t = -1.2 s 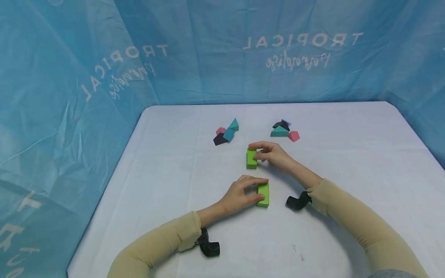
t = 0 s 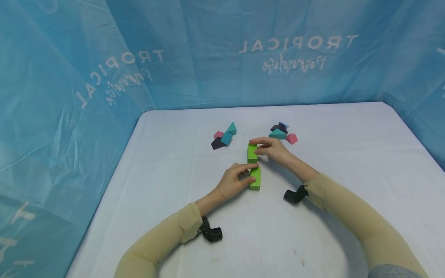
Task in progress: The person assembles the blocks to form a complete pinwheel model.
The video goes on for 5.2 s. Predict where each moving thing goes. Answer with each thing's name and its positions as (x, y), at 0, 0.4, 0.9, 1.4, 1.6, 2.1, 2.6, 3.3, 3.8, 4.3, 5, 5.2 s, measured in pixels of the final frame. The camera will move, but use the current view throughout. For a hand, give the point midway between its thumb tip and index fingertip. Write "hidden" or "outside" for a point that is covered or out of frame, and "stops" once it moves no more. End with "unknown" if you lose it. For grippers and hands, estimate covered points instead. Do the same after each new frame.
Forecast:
green rectangular block: (255, 178) (254, 172) (254, 169) (255, 169) stops
left hand: (252, 172) (250, 166) (250, 164) (250, 164) (250, 164) (251, 164) (251, 165) (248, 151) (251, 157) stops
right hand: (247, 147) (249, 143) (249, 143) (248, 145) (248, 146) (248, 147) (247, 148) (277, 116) (292, 127) (286, 135) (288, 133) (289, 133)

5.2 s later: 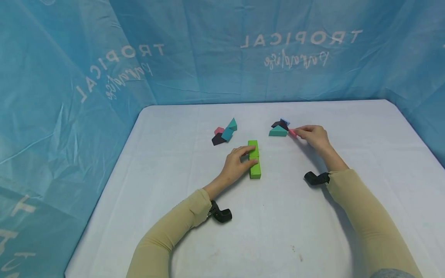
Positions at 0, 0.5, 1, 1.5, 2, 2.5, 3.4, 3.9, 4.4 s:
pink triangular block: (293, 133) (293, 133) (295, 133) (293, 137) (294, 136) (286, 127) (256, 135) (252, 137) (251, 138)
right hand: (290, 130) (291, 129) (292, 126) (289, 133) (290, 135) (282, 125) (252, 130) (246, 134) (246, 137)

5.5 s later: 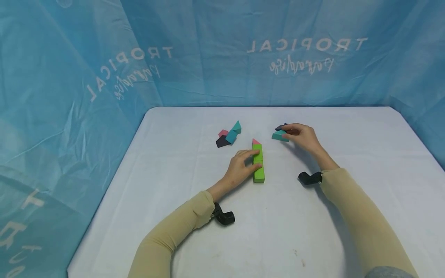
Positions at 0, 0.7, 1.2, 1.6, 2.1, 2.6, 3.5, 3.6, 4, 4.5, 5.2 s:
teal triangular block: (280, 136) (278, 136) (280, 137) (280, 138) (279, 139) (278, 138) (269, 138) (270, 137) (262, 138) stops
right hand: (277, 132) (275, 133) (276, 132) (274, 134) (273, 135) (271, 134) (266, 134) (267, 134) (260, 136) stops

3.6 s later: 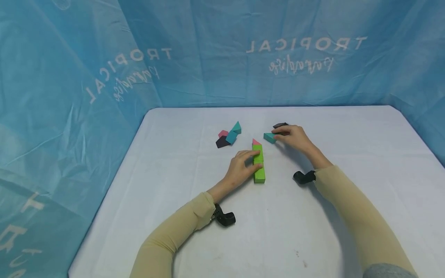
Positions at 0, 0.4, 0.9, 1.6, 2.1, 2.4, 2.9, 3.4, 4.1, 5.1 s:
teal triangular block: (270, 137) (262, 138) (259, 140) (261, 141) stops
right hand: (267, 134) (260, 136) (257, 138) (257, 136) (248, 135) (247, 138) (249, 135) (282, 114) (286, 125) (296, 122)

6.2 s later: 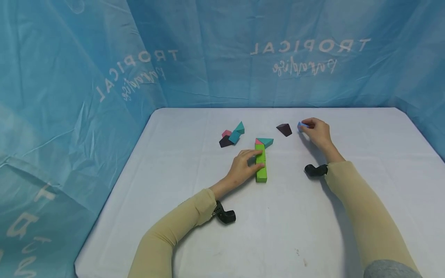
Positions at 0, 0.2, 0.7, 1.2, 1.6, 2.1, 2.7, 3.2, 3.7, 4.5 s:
light blue triangular block: (302, 127) (299, 126) (299, 128) (299, 128) (287, 119) (263, 133) stops
right hand: (296, 125) (295, 124) (296, 125) (297, 125) (284, 117) (260, 130) (259, 129) (257, 133) (260, 125) (280, 124)

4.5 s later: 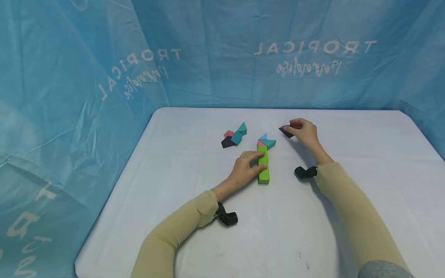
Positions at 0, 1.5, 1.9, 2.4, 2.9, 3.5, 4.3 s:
dark purple triangular block: (286, 131) (292, 129) (290, 131) (289, 131) (269, 126) (264, 130) (261, 132)
right hand: (283, 125) (289, 125) (286, 128) (287, 127) (267, 122) (261, 122) (256, 127)

